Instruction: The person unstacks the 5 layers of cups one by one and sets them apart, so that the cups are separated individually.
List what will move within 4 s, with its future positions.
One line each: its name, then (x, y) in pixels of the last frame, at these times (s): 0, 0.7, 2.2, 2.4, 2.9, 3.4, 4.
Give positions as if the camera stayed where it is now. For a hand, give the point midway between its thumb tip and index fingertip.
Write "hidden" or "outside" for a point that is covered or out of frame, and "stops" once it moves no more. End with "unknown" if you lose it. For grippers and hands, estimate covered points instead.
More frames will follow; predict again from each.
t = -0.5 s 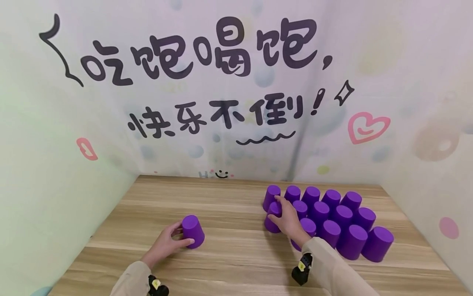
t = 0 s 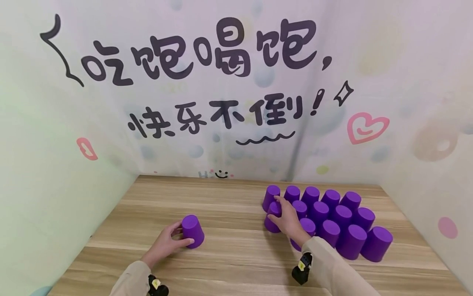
purple plastic cup: (193, 231) (193, 231) (230, 223) (250, 229) (277, 238) (280, 238) (280, 236)

